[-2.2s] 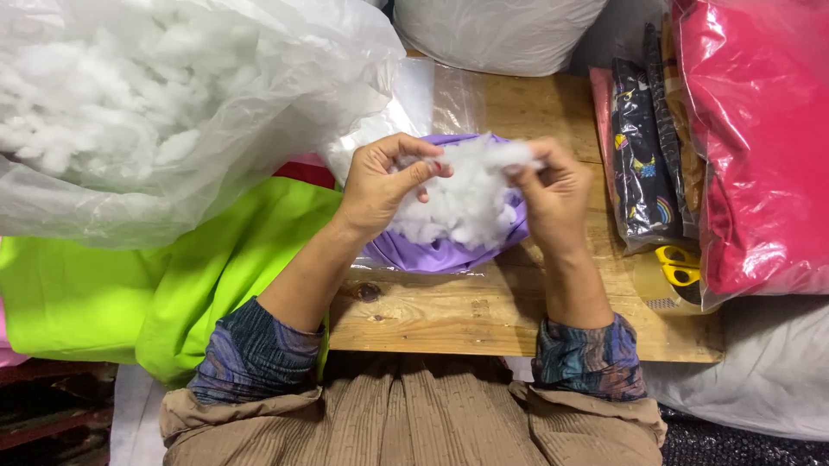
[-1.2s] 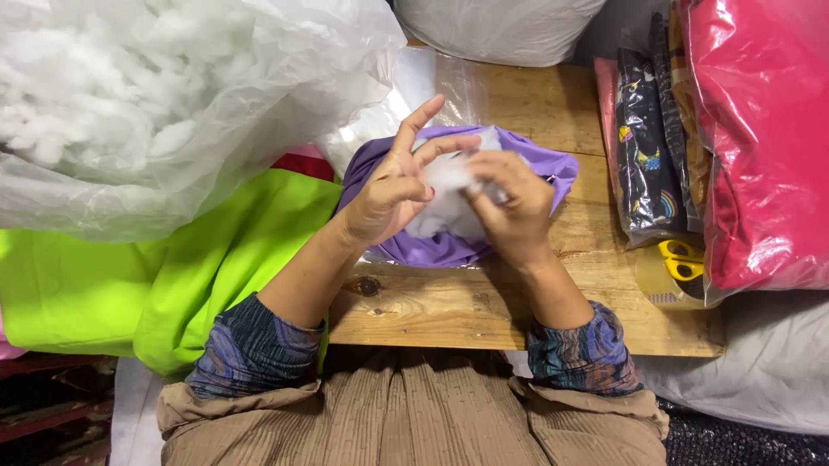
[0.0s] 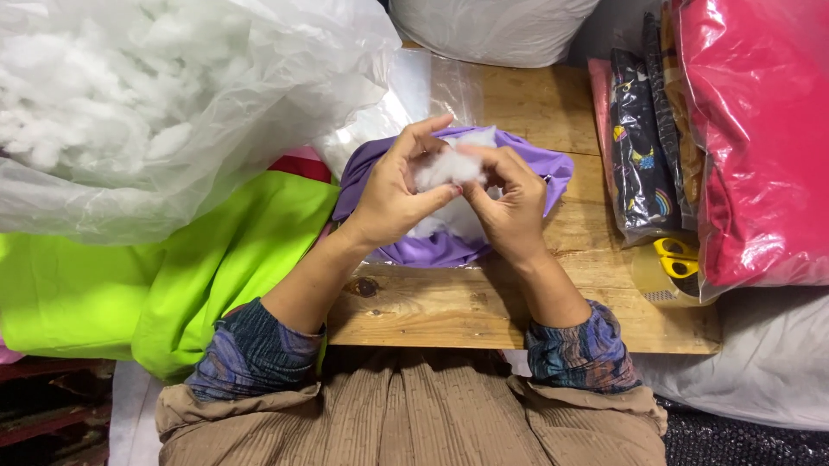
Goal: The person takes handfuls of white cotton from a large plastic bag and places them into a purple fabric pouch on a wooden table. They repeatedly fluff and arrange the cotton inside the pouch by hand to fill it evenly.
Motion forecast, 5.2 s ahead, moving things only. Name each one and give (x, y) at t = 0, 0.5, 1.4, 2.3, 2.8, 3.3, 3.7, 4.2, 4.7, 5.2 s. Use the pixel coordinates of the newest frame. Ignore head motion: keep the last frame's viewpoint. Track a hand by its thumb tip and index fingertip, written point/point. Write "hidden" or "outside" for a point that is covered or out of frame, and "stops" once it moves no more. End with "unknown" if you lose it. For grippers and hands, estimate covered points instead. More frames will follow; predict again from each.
clump of white cotton stuffing: (448, 168) (486, 143) (445, 182) (445, 177) (450, 177) stops
handful of white cotton stuffing: hidden hidden hidden hidden hidden hidden hidden (179, 51) (128, 93) (230, 114)
left hand: (461, 192)/(449, 115) (433, 154)/(424, 117) (408, 207)/(404, 198) (440, 206)/(439, 164) (456, 202)/(455, 149) (403, 200)/(362, 130) (150, 116)/(90, 63) (177, 85)/(182, 91) (100, 135)/(77, 64) (204, 121)/(228, 124)
right hand: (454, 174)/(466, 153) (553, 149)/(549, 146) (481, 201)/(475, 176) (450, 193)/(445, 151) (461, 174)/(456, 144) (391, 210)/(400, 149) (144, 130)/(91, 92) (244, 80)/(216, 76) (158, 109)/(162, 91) (249, 203)/(219, 190)

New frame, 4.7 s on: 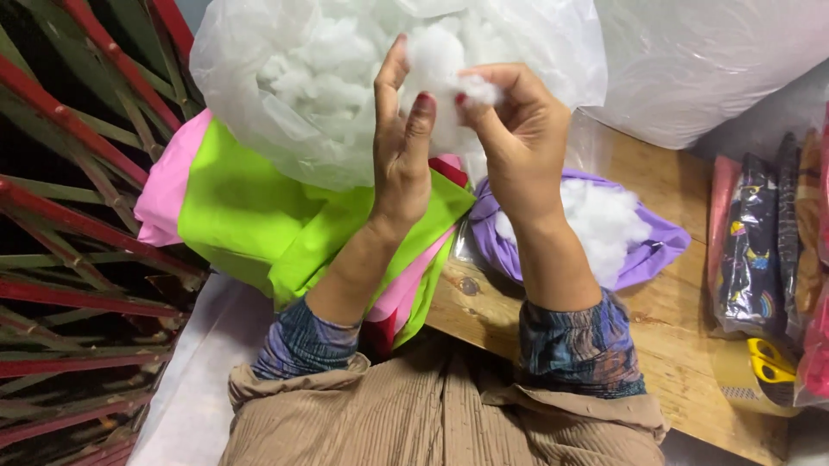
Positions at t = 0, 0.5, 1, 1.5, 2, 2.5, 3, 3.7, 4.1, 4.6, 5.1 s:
handful of white cotton stuffing: (443, 75) (476, 110) (603, 168) (574, 198) (597, 201) (599, 203) (584, 203) (592, 200) (579, 202) stops
left hand: (424, 99)/(400, 44) (442, 108)/(456, 116) (587, 125)/(580, 141) (567, 176)/(559, 183) (591, 184)/(604, 176) (588, 196)/(590, 179) (569, 195)/(572, 189) (598, 228)/(580, 210) (581, 211)/(561, 207) (580, 218)/(563, 212) (577, 200)/(556, 198)
right hand: (463, 93)/(465, 81) (469, 181)/(453, 163) (648, 186)/(663, 158) (586, 213)/(607, 188) (567, 227)/(572, 216) (650, 233)/(642, 198) (619, 204)/(624, 203) (622, 206)/(656, 177) (612, 214)/(628, 183) (632, 201)/(632, 198) (632, 214)/(679, 176)

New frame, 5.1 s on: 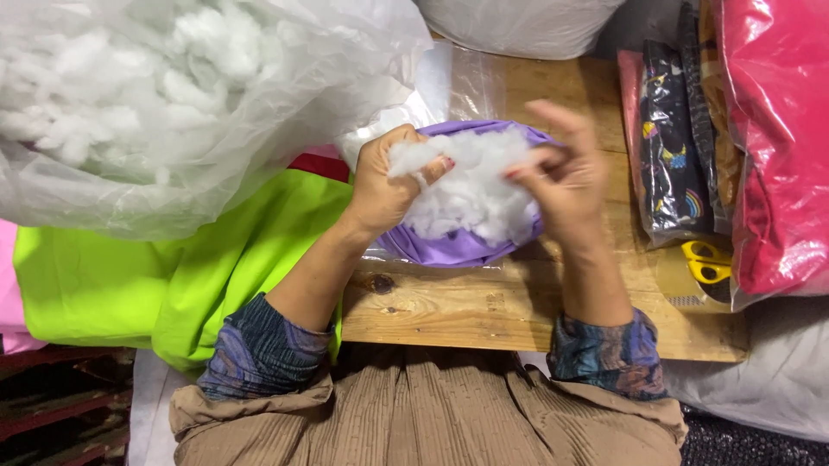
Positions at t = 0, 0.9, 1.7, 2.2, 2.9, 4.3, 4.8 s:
handful of white cotton stuffing: (451, 162) (436, 160) (452, 159) (453, 173) (474, 163) (436, 165) (453, 174)
left hand: (447, 163)/(423, 169) (429, 152)/(418, 130) (442, 163)/(431, 147) (461, 181)/(461, 148) (443, 156)/(439, 142) (415, 130)/(407, 127) (462, 184)/(453, 152)
right hand: (503, 164)/(541, 106) (457, 195)/(471, 151) (508, 165)/(524, 124) (482, 169)/(490, 159) (569, 141)/(578, 133) (504, 156)/(509, 150) (465, 202)/(479, 150)

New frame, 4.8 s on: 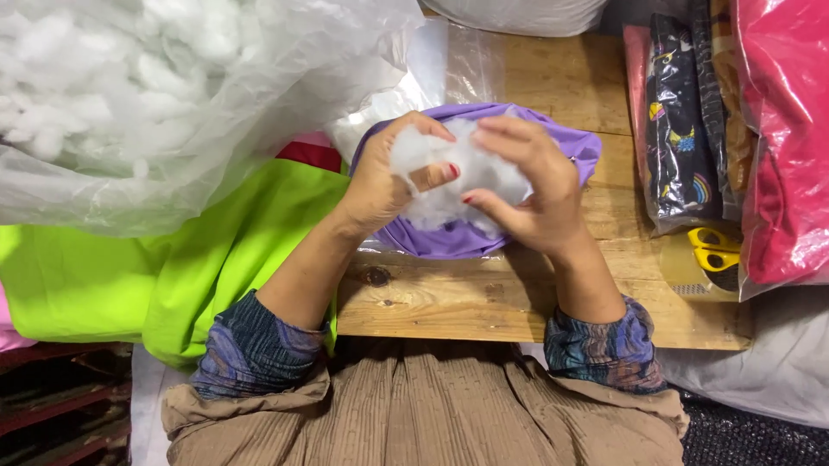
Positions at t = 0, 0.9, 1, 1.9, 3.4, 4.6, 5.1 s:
handful of white cotton stuffing: (448, 160) (428, 166) (432, 167) (444, 164) (455, 174) (437, 163) (430, 163)
left hand: (458, 171)/(449, 136) (448, 176)/(456, 138) (451, 187)/(460, 147) (456, 162)/(453, 146) (466, 186)/(463, 171) (436, 160)/(438, 139) (415, 156)/(433, 112)
right hand: (461, 190)/(476, 134) (454, 180)/(455, 157) (463, 169)/(460, 164) (499, 150)/(505, 141) (487, 159)/(509, 150) (463, 175)/(463, 141) (454, 201)/(479, 132)

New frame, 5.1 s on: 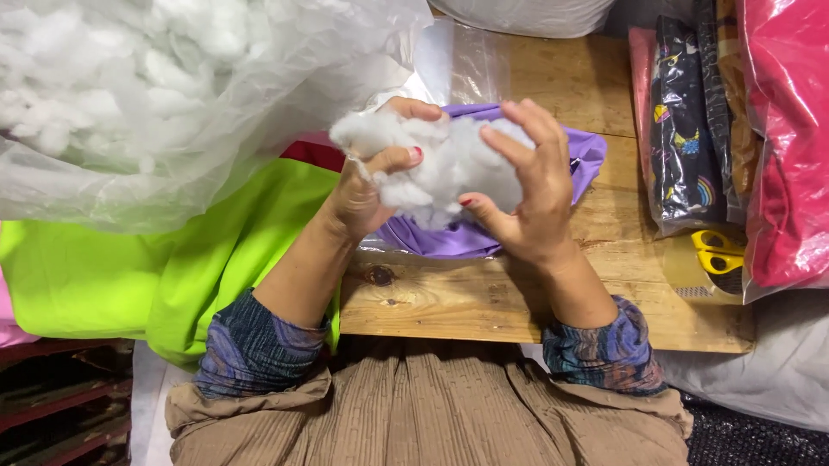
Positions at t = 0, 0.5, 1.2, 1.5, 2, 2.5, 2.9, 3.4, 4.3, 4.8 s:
handful of white cotton stuffing: (435, 160) (444, 166) (442, 174) (434, 177) (465, 178) (466, 180) (464, 176) stops
left hand: (421, 154)/(439, 110) (439, 166)/(453, 133) (463, 175)/(462, 175) (469, 180)/(465, 174) (467, 175)/(474, 133) (446, 174)/(454, 161) (461, 181)/(463, 135) (456, 160)/(459, 132) (468, 178)/(469, 159) (462, 164)/(461, 168)
right hand: (459, 199)/(485, 131) (491, 166)/(493, 166) (480, 177)/(481, 173) (461, 189)/(467, 171) (503, 150)/(500, 139) (494, 175)/(496, 165) (459, 211)/(485, 144) (507, 147)/(520, 128) (494, 160)/(505, 140) (507, 154)/(525, 132)

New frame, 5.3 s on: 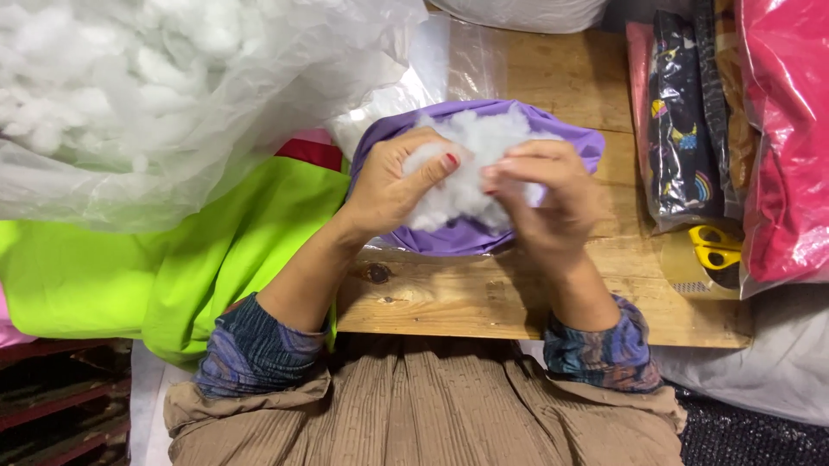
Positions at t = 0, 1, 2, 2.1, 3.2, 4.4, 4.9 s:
handful of white cotton stuffing: (456, 173) (447, 202) (453, 185) (454, 183) (482, 162) (440, 177) (458, 167)
left hand: (459, 154)/(465, 164) (442, 197)/(444, 153) (458, 172)/(451, 160) (458, 173)/(448, 163) (442, 152)/(429, 137) (417, 165)/(446, 129) (442, 173)/(458, 125)
right hand: (483, 181)/(503, 164) (448, 207)/(458, 200) (471, 176)/(475, 167) (471, 177)/(479, 174) (554, 142)/(558, 132) (436, 210)/(424, 207) (498, 154)/(510, 156)

